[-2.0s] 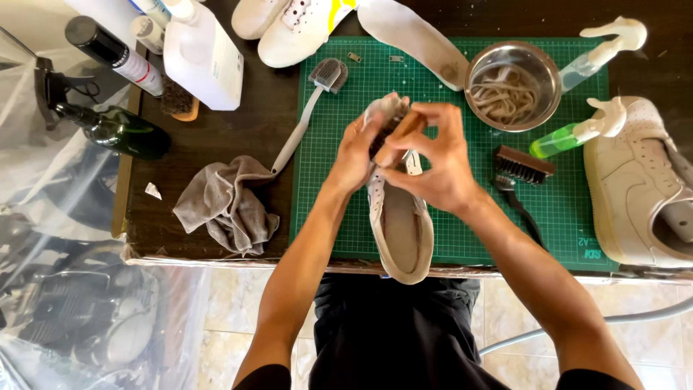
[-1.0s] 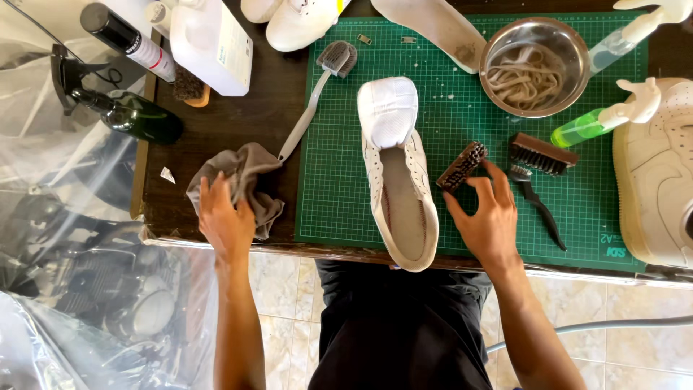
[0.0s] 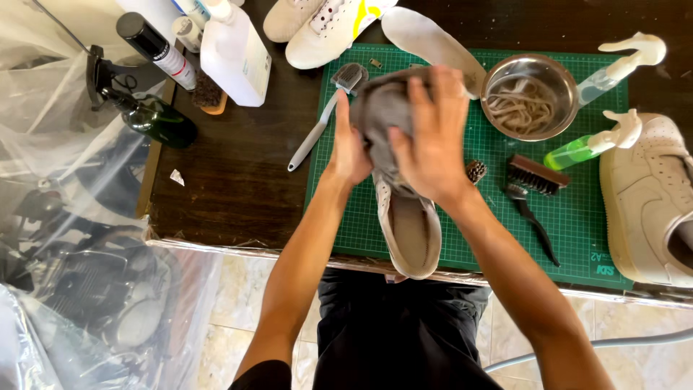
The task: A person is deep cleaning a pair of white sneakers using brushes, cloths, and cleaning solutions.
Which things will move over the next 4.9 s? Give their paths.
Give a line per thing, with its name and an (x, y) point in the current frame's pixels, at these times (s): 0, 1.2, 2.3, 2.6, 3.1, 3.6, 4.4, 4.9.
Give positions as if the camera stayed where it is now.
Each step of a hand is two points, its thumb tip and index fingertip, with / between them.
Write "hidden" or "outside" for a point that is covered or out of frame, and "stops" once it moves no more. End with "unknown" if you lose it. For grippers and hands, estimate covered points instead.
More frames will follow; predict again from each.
white unlaced sneaker: (405, 200) (406, 196) (404, 188) (407, 189) (405, 184) (404, 190) (407, 187) (405, 179)
gray cleaning cloth: (392, 125) (396, 125) (392, 123) (415, 116) (424, 110) (415, 111) (423, 109) (510, 86)
left hand: (346, 79)/(389, 88) (401, 119)/(363, 94) (408, 146)/(360, 88) (408, 141)/(394, 107) (440, 121)/(386, 60) (427, 113)/(358, 59) (437, 116)/(363, 53) (425, 123)/(418, 106)
right hand: (396, 126)/(413, 78) (394, 112)/(392, 122) (404, 93)/(405, 114) (457, 84)/(436, 103) (454, 80)/(406, 75) (434, 100)/(418, 80) (446, 83)/(401, 79) (573, 68)/(535, 44)

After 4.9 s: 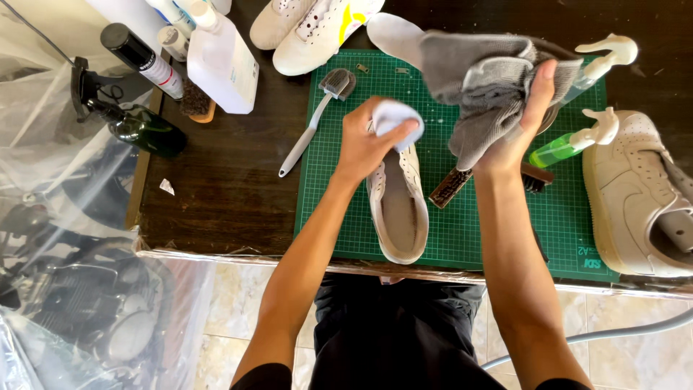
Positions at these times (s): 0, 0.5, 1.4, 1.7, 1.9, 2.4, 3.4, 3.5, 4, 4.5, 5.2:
white unlaced sneaker: (396, 182) (395, 184) (390, 186) (388, 168) (389, 184) (389, 184) (391, 187) (393, 188) (394, 187) (386, 184) (382, 187)
gray cleaning cloth: (493, 89) (421, 120) (417, 129) (381, 198) (399, 183) (250, 176) (262, 175) stops
left hand: (413, 127)/(406, 110) (406, 182)/(402, 184) (396, 149)/(346, 106) (372, 153)/(342, 105) (370, 211)/(346, 122) (270, 175)/(216, 144) (386, 185)/(397, 168) (387, 166)/(386, 151) (397, 187)/(399, 160) (362, 182)/(378, 141) (393, 159)/(389, 122)
right hand: (551, 70)/(515, 49) (431, 83)/(423, 79) (373, 169)/(385, 181) (383, 191)/(403, 210) (422, 160)/(401, 164) (399, 206)/(418, 184) (417, 187)/(424, 179) (420, 193)/(425, 184) (422, 191)/(403, 190) (426, 187)/(411, 169) (414, 182)/(405, 164)

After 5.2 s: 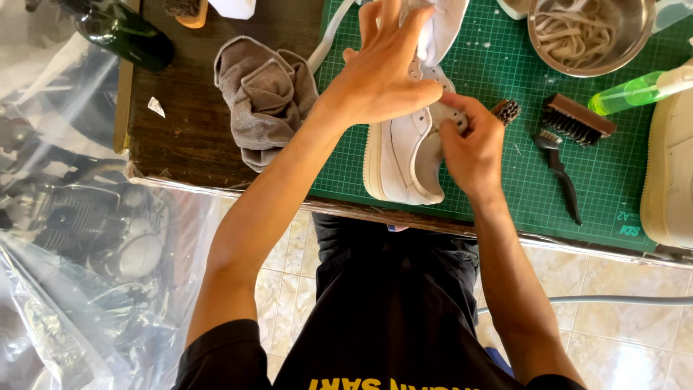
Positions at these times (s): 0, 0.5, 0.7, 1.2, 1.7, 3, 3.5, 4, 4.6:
white unlaced sneaker: (409, 125) (412, 113) (423, 120) (409, 95) (441, 82) (433, 81) (440, 65) (446, 75) (444, 89)
spray bottle with green liquid: (648, 89) (648, 89) (648, 89) (648, 89) (616, 163) (461, 178) (471, 173) (459, 167) (481, 157)
left hand: (430, 88)/(432, 36) (426, 78)/(431, 36) (458, 78)/(449, 44) (453, 72)/(453, 17) (434, 139)/(467, 63) (434, 114)/(443, 55) (426, 68)/(427, 37) (415, 78)/(414, 60) (431, 105)/(418, 83)
right hand: (449, 120)/(441, 97) (444, 122)/(441, 88) (467, 121)/(456, 92) (672, 61)/outside (681, 119)/(679, 120) (456, 135)/(467, 153) (466, 126)/(474, 140) (450, 119)/(462, 143) (476, 112)/(482, 131)

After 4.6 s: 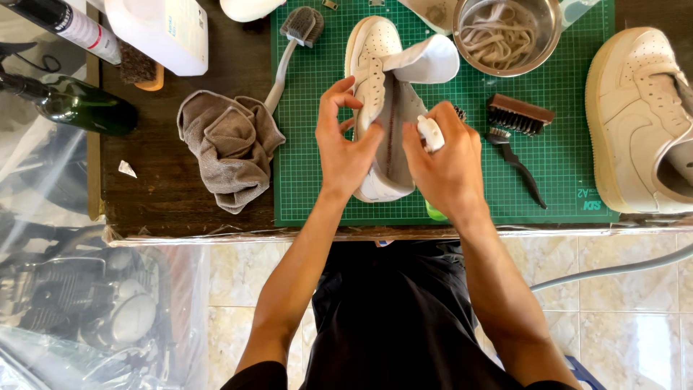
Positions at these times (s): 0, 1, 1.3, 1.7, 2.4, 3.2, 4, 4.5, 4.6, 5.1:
white unlaced sneaker: (384, 108) (372, 100) (374, 105) (374, 105) (374, 105) (372, 96) (322, 100) (360, 99) (353, 100) (360, 98)
spray bottle with green liquid: (433, 163) (622, 90) (591, 71) (597, 79) stops
long-handled gray brush: (285, 65) (285, 65) (287, 51) (271, 7) (526, 74) (524, 53) (454, 152) (388, 174) (383, 176) (369, 171)
left hand: (377, 125)/(360, 107) (339, 109)/(336, 102) (298, 68)/(277, 45) (280, 8)/(278, 13) (381, 67)/(381, 64) (372, 36)/(348, 2) (328, 14)/outside (390, 174)/(378, 56) (357, 163)/(365, 99) (371, 143)/(355, 85)
right hand: (416, 125)/(425, 140) (692, 32)/outside (638, 6)/(634, 12) (658, 55)/outside (539, 106)/(541, 78) (536, 73)/(530, 56) (484, 188)/(467, 167) (411, 202)/(399, 175) (411, 210)/(392, 182) (384, 196)/(372, 176)

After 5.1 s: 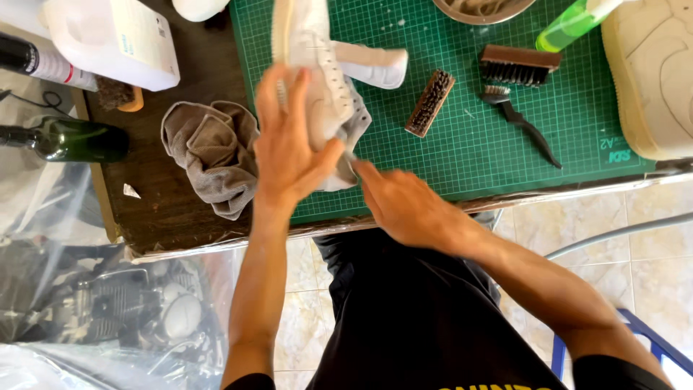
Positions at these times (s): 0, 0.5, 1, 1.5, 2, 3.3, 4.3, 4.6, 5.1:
white unlaced sneaker: (319, 87) (325, 85) (333, 76) (328, 77) (323, 78) (323, 76) (326, 76) (330, 80) (337, 84)
long-handled gray brush: (351, 160) (354, 121) (364, 138) hidden hidden (356, 156) (347, 108) (348, 121) (349, 144)
left hand: (340, 133)/(309, 74) (329, 140)/(314, 86) (342, 118)/(307, 24) (330, 103)/(315, 40) (327, 103)/(311, 39) (360, 110)/(356, 117) (343, 105)/(324, 15) (345, 103)/(329, 14) (331, 96)/(332, 20)
right hand: (363, 187)/(350, 166) (352, 128)/(346, 132) (386, 162)/(377, 130) (376, 128)/(376, 107) (364, 97)/(369, 109) (383, 165)/(356, 132) (378, 145)/(354, 102) (376, 142)/(353, 102) (381, 168)/(348, 134)

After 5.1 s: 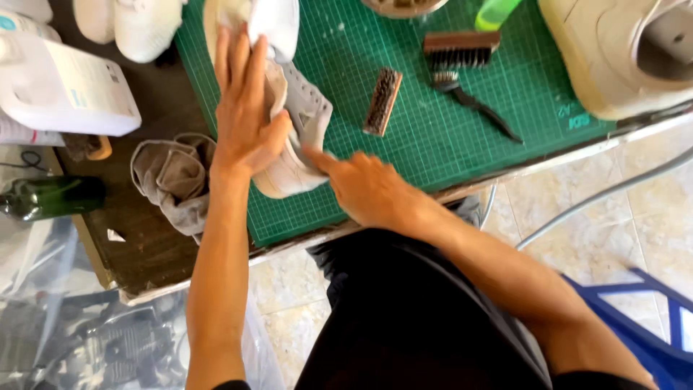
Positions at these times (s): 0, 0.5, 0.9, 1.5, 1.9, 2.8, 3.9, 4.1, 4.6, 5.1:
white unlaced sneaker: (279, 97) (265, 99) (266, 95) (271, 101) (268, 99) (266, 92) (270, 92) (266, 89) (264, 95) (270, 93)
long-handled gray brush: (303, 155) (303, 104) (308, 143) (322, 131) (315, 107) (294, 104) (307, 94) (304, 113) (294, 88) (305, 103)
left hand: (276, 110)/(259, 36) (283, 126)/(267, 48) (282, 113)/(261, 35) (288, 112)/(269, 45) (281, 108)/(264, 42) (275, 109)/(262, 37) (288, 106)/(264, 37) (278, 106)/(255, 32) (275, 106)/(254, 34) (284, 104)/(260, 34)
right hand: (339, 173)/(302, 145) (342, 121)/(305, 96) (339, 166)/(299, 131) (377, 145)/(320, 126) (349, 127)/(315, 104) (328, 118)/(285, 85) (306, 97)/(295, 93) (316, 125)/(300, 106) (300, 99)/(284, 77) (306, 102)/(313, 121)

